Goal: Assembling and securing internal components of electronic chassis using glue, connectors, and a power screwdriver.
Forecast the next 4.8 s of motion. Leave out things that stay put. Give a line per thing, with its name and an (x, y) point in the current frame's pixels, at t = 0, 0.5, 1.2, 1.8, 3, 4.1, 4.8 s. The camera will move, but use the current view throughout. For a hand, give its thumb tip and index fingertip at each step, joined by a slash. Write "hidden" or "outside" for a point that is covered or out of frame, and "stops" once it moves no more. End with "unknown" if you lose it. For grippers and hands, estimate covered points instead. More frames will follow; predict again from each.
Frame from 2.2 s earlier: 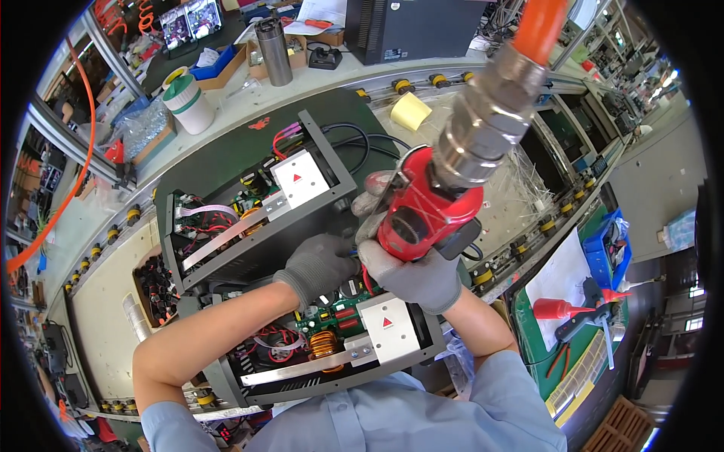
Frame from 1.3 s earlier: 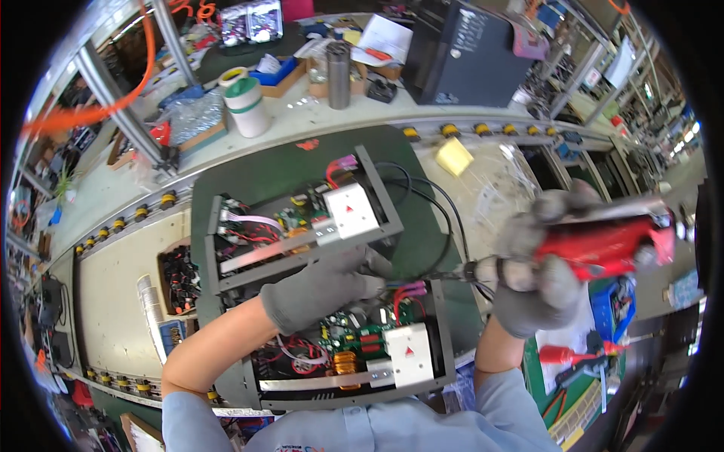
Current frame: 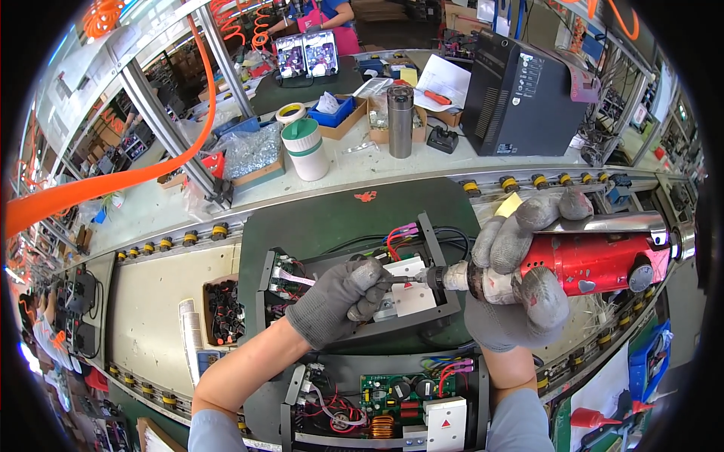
red pneumatic screwdriver: (569, 267) (576, 279) (592, 278) (592, 271) (548, 229) (500, 209) (492, 207)
left hand: (370, 264)/(382, 282) (379, 299)/(370, 276) (377, 251)/(387, 240) (428, 248)/(416, 244) (415, 255)/(407, 247) (419, 264)/(412, 256) (414, 269)/(412, 263)
right hand: (533, 291)/(566, 192) (533, 309)/(585, 209) (587, 311)/(612, 202) (598, 288)/(610, 216) (498, 246)/(528, 182) (444, 240)/(461, 187) (441, 241)/(449, 195)

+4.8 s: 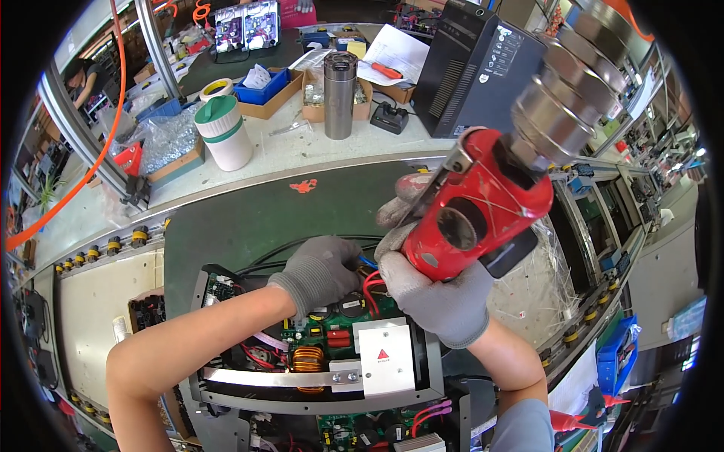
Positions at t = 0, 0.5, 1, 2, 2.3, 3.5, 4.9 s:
red pneumatic screwdriver: (469, 215) (472, 209) (570, 158) (479, 238) (503, 268) outside outside
gray metal electronics chassis: (317, 341) (317, 341) (315, 330) (303, 291) (312, 275) stops
left hand: (357, 279)/(355, 269) (358, 276)/(355, 266) (349, 274)/(348, 263) (202, 270)/(217, 289) (190, 318)/(186, 282) (172, 406)/(170, 394) (160, 405)/(172, 395)
right hand: (393, 259)/(407, 197) (398, 253)/(411, 192) (490, 173)/(493, 112) (471, 253)/(459, 243) (493, 289)/(480, 270) outside/(576, 434) outside/(530, 410)

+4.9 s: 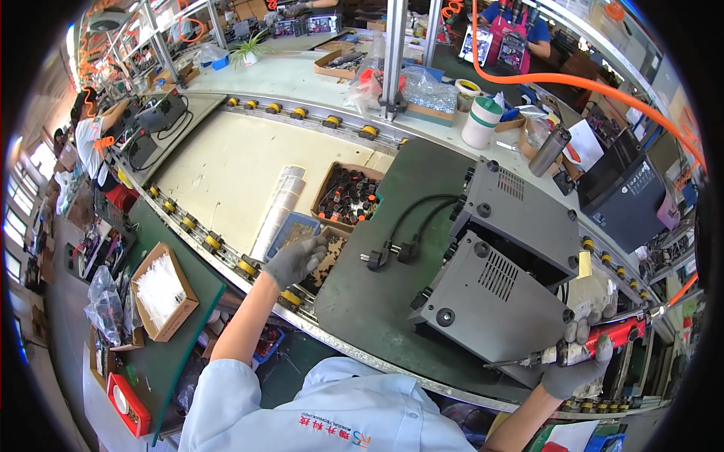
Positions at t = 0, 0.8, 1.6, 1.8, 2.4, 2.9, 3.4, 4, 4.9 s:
red pneumatic screwdriver: (600, 341) (643, 386) (653, 384) (659, 380) (647, 346) (645, 336) (642, 333) (676, 353) (603, 244)
left hand: (313, 237)/(325, 240) (523, 311)/(522, 328) (542, 317)/(536, 337) (538, 303)/(536, 316) (528, 309)/(535, 310) (527, 310)/(533, 311) (532, 308)/(537, 310) (532, 304)/(524, 328) (399, 246)/(415, 242)
right hand: (604, 338)/(609, 306) (651, 396)/(672, 354) (645, 396)/(673, 354) (651, 385)/(673, 345) (623, 338)/(643, 306) (615, 329)/(636, 302) (607, 326)/(632, 299) unknown

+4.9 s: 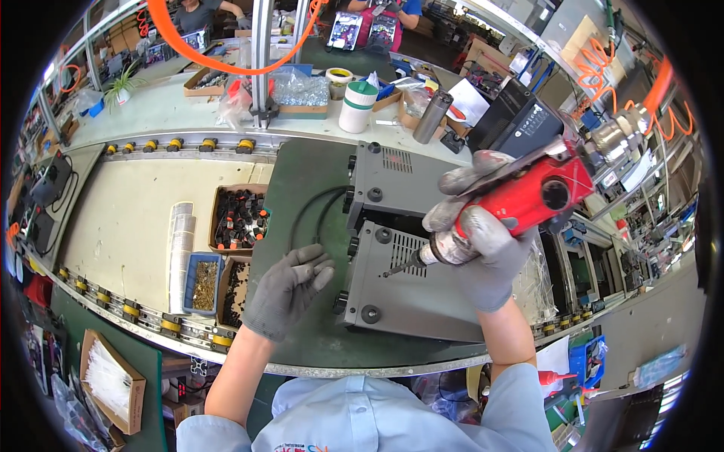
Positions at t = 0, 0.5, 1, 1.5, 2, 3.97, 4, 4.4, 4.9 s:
red pneumatic screwdriver: (515, 203) (474, 193) (468, 189) (578, 162) (572, 156) (556, 134) (557, 132) (546, 115) (503, 95)
left hand: (302, 259)/(317, 249) (299, 263)/(312, 254) (312, 254)/(322, 250) (375, 212)/(387, 231) (423, 188)/(425, 213) (407, 169)/(417, 181) (406, 170)/(417, 182) (398, 172)/(408, 190) (365, 168)/(379, 177)
right hand: (479, 216)/(480, 155) (411, 219)/(425, 165) (409, 220)/(423, 168) (596, 165)/(575, 95) (581, 159)/(564, 113) (549, 125)/(541, 103) (563, 124)/(550, 98) (545, 109)/(529, 73) (502, 95)/(474, 58)

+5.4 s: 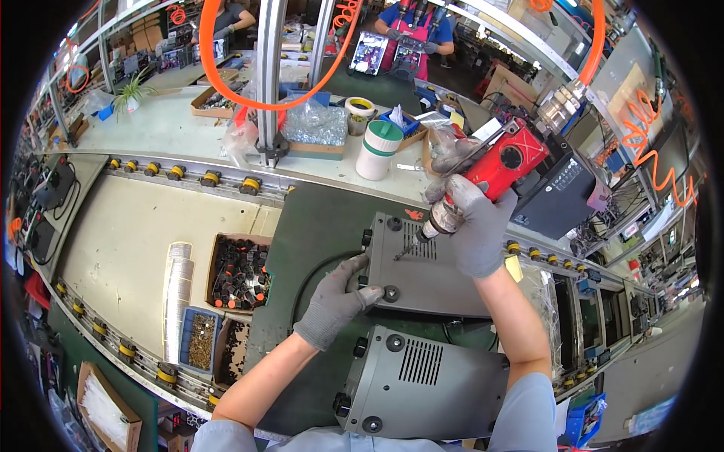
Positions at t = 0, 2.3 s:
left hand: (384, 292)/(364, 262) (187, 302)/(167, 286)

